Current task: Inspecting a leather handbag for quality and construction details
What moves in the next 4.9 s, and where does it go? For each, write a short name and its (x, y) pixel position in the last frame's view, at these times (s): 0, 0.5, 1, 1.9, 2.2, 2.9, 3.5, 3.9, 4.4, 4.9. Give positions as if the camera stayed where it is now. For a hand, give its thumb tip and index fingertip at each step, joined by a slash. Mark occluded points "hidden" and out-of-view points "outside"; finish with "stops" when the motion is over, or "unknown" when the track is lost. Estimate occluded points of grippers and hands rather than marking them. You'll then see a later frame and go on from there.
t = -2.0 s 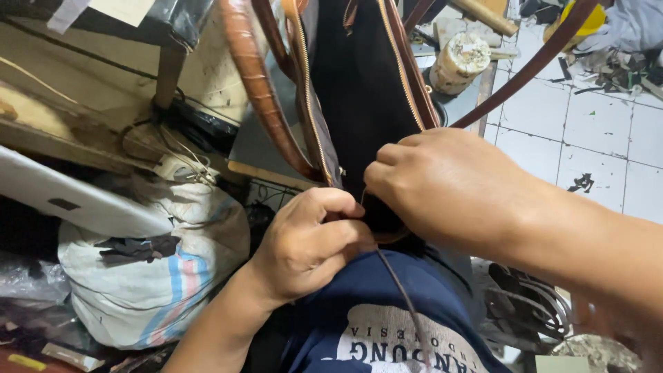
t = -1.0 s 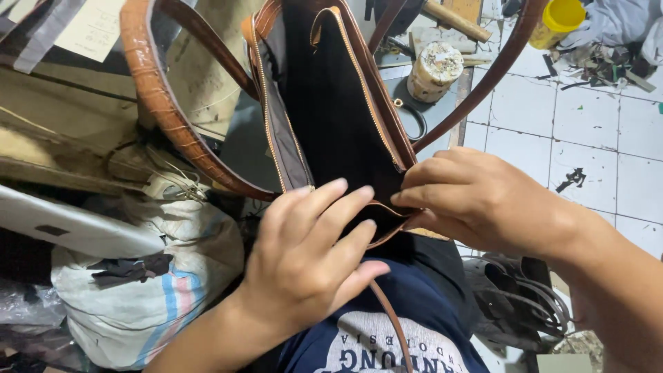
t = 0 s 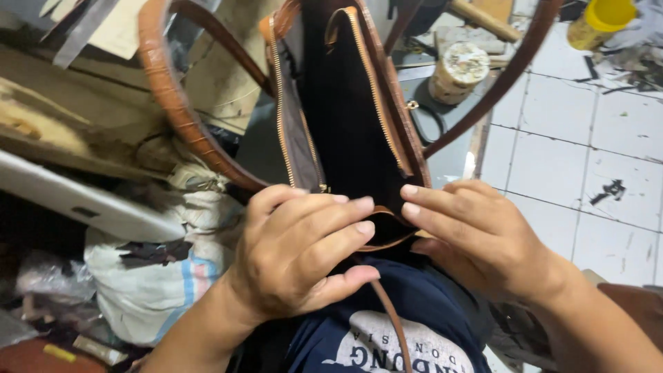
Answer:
brown leather handbag: (347, 124) (339, 121) (342, 120) (338, 122) (339, 121) (338, 121) (337, 120) (334, 117) (339, 124) (339, 121)
left hand: (381, 268)/(366, 228) (352, 235)/(336, 201) (346, 232)/(344, 212) (342, 227)/(326, 212) (341, 232)/(324, 213) (336, 229)/(328, 213) (338, 229)/(327, 217) (337, 227)/(325, 222) (334, 235)/(324, 226) (335, 233)/(325, 228)
right hand: (422, 245)/(412, 211) (416, 228)/(411, 205) (417, 226)/(418, 205) (419, 215)/(419, 203) (421, 220)/(419, 205) (423, 222)/(419, 205) (422, 224)/(420, 205) (420, 214)/(421, 205) (422, 224)/(420, 206) (418, 220)/(419, 207)

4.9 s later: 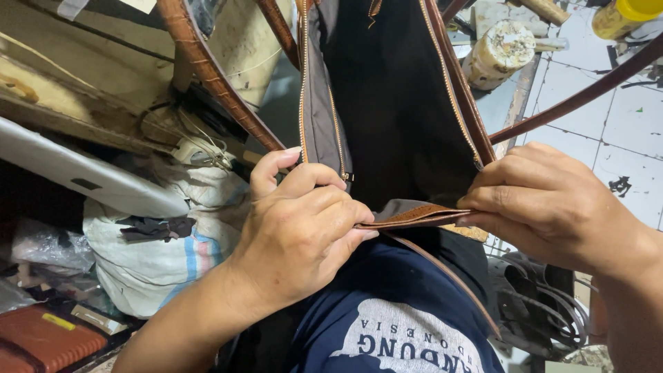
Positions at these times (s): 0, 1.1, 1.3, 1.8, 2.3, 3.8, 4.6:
right hand: (464, 218)/(465, 204) (477, 225)/(472, 213) (468, 224)/(448, 197) (458, 233)/(455, 216) (463, 233)/(448, 215) (420, 236)/(411, 209) (421, 243)/(421, 227)

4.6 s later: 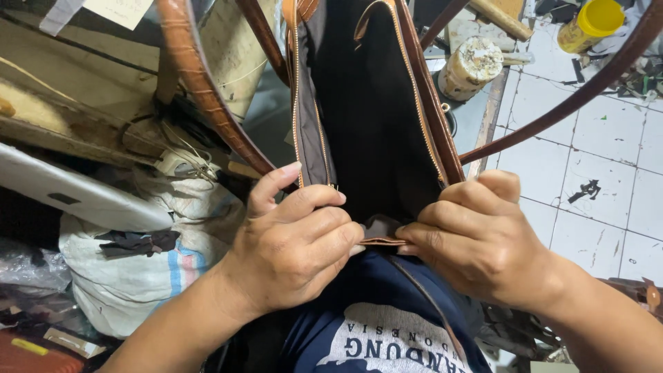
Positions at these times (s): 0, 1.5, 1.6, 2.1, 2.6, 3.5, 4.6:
left hand: (358, 234)/(355, 233) (404, 249)/(392, 244) (401, 244)/(390, 240) (399, 246)/(387, 250) (400, 249)/(375, 243) (430, 248)/(407, 243) (426, 245)/(408, 248)
right hand: (401, 246)/(400, 231) (417, 249)/(410, 232) (420, 248)/(413, 232) (422, 248)/(410, 239) (422, 249)/(431, 236) (463, 254)/(464, 226) (449, 256)/(439, 244)

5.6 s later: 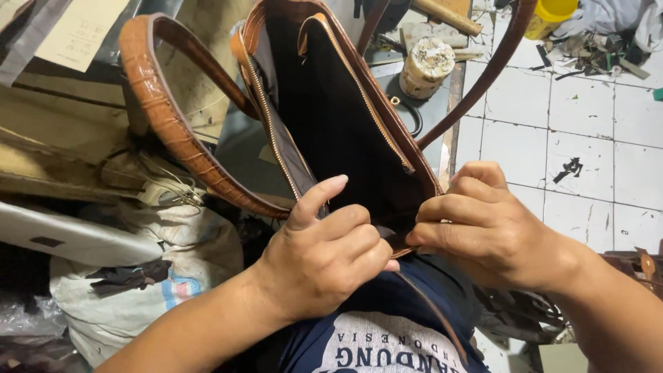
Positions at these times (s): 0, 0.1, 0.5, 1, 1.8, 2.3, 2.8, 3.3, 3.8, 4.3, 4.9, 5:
brown leather handbag: (334, 130) (333, 130) (334, 127) (342, 129) (340, 126) (338, 126) (347, 133) (350, 133) (362, 125) (348, 129) (349, 123) (351, 122)
left hand: (401, 258)/(369, 254) (396, 257)/(367, 248) (390, 259)/(361, 250) (361, 275)/(361, 274) (372, 246)/(386, 237) (378, 262)/(396, 237) (394, 254)/(396, 252) (438, 250)/(425, 236) (472, 235)/(427, 246) (475, 246)/(418, 253) (459, 224)/(450, 214) (468, 222)/(456, 216)
right hand: (423, 244)/(410, 234) (424, 244)/(407, 233) (410, 256)/(403, 245) (441, 232)/(432, 221) (391, 253)/(401, 242) (400, 264)/(413, 246) (458, 257)/(491, 184) (459, 219)/(465, 162) (461, 216)/(466, 164) (445, 214)/(437, 158) (438, 208)/(434, 160) (443, 208)/(438, 161)

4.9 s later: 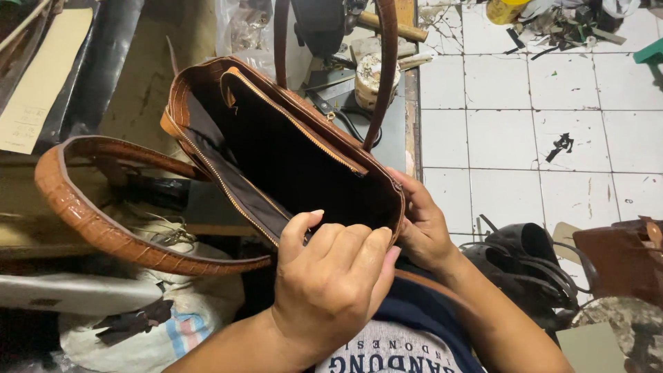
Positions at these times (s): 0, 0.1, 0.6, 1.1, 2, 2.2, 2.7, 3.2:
left hand: (396, 243)/(386, 234) (401, 240)/(391, 235) (409, 250)/(388, 244) (408, 245)/(373, 261) (356, 267)/(348, 250) (361, 262)/(352, 267) (353, 261)/(347, 268) (341, 272)/(332, 262)
right hand: (394, 221)/(388, 173) (397, 221)/(390, 174) (412, 242)/(395, 228) (415, 241)/(399, 220) (403, 229)/(392, 214) (384, 261)/(374, 254) (380, 275)/(376, 270) (385, 265)/(383, 251)

